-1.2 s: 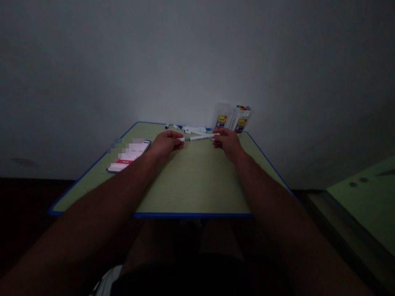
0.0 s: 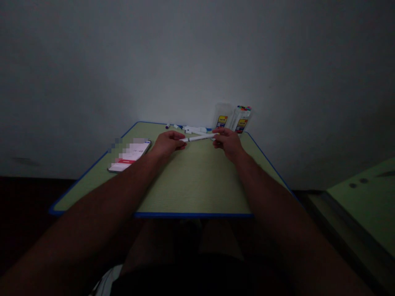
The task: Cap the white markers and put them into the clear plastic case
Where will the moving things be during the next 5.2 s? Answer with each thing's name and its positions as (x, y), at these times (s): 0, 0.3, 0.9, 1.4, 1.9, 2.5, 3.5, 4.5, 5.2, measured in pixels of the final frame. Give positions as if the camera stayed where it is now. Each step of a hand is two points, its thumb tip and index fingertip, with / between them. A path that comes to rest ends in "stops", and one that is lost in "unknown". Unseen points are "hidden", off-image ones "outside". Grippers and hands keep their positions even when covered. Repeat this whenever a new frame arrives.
left hand: (185, 143)/(184, 138) (185, 142)/(184, 138) (185, 147)/(188, 143) (185, 147)/(187, 144) (184, 146)/(186, 146) (184, 147)/(186, 147) (185, 148)/(187, 148) (182, 145)/(185, 144) (186, 144)/(187, 139)
right hand: (212, 136)/(213, 132) (213, 135)/(215, 132) (212, 135)/(213, 133) (213, 135)/(214, 134) (212, 139)/(213, 137) (212, 139)/(214, 138) (212, 140)/(215, 139) (205, 144)/(207, 136) (212, 138)/(214, 135)

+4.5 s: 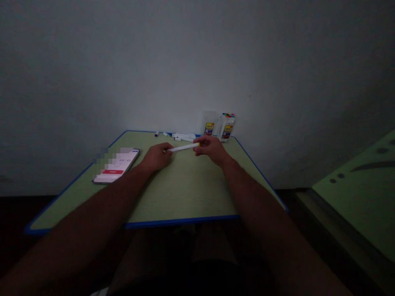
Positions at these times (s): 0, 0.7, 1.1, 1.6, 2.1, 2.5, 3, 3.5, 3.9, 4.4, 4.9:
white marker with yellow end: (186, 147) (188, 145) (191, 146) (197, 144) (213, 135) (245, 114) (243, 110) (242, 107) (233, 118) (231, 128) hidden
white marker cap with yellow end: (171, 150) (172, 148) (177, 148) (184, 150) (200, 140) (230, 123) hidden hidden hidden hidden hidden
left hand: (171, 152)/(174, 151) (175, 151)/(176, 146) (178, 152)/(180, 145) (180, 157)/(178, 143) (184, 166)/(182, 153) (184, 166)/(182, 153) (184, 166)/(182, 153) (184, 166)/(183, 154) (184, 166)/(183, 154) (184, 166)/(183, 154) (183, 162)/(182, 153)
right hand: (193, 151)/(195, 142) (200, 144)/(202, 141) (203, 147)/(202, 144) (210, 139)/(210, 137) (225, 129)/(226, 129) (255, 104)/(258, 101) unknown

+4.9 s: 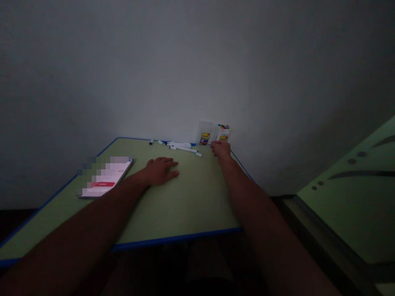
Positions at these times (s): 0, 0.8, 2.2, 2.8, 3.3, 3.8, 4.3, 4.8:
white marker with purple end: (185, 149) (185, 149) (185, 149) (185, 149) (184, 150) (189, 155) (195, 157) (195, 158)
right hand: (212, 145)/(211, 145) (202, 156)/(201, 155) (202, 156)/(201, 152) (191, 155)/(190, 150) (190, 153)/(189, 151) (192, 161)/(191, 156) (194, 159)/(194, 158) (193, 160)/(194, 160)

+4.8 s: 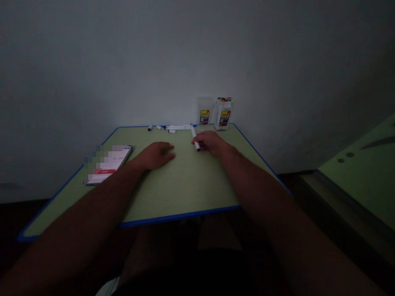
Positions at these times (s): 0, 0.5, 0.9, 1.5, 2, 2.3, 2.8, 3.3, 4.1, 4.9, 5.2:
white marker cap with purple end: (172, 132) (172, 132) (172, 132) (172, 137) (172, 142) (170, 151) (170, 151) (169, 150) (173, 150) (171, 149) (170, 148)
left hand: (174, 154)/(173, 147) (174, 154)/(173, 147) (172, 148)/(170, 145) (172, 139)/(175, 133) (170, 144)/(172, 142) (169, 154)/(171, 152) (173, 146)/(174, 146) (176, 145)/(171, 146) (174, 152)/(174, 147) (172, 146)/(170, 142) (173, 146)/(170, 145)

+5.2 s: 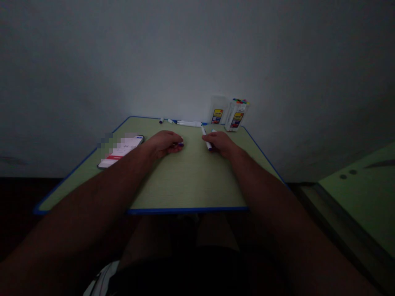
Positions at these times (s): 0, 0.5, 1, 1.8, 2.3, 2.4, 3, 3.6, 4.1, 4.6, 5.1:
white marker with purple end: (206, 139) (205, 138) (206, 138) (206, 138) (204, 134) (203, 135) (198, 139) (196, 141) (196, 142) (196, 142) (196, 137)
right hand: (201, 137)/(204, 140) (200, 138)/(205, 141) (200, 137)/(206, 141) (201, 136)/(206, 141) (204, 135)/(206, 139) (204, 136)/(206, 139) (202, 140)/(205, 141) (200, 142)/(203, 144) (199, 142)/(202, 145) (198, 142)/(201, 144) (199, 140)/(199, 134)

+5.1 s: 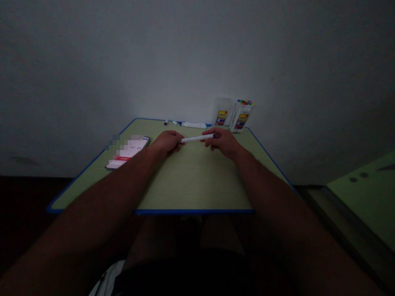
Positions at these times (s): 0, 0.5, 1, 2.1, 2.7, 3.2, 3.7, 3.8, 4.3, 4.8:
right hand: (203, 141)/(203, 135) (204, 142)/(202, 135) (208, 139)/(206, 135) (210, 141)/(208, 138) (209, 143)/(208, 141) (209, 141)/(209, 140) stops

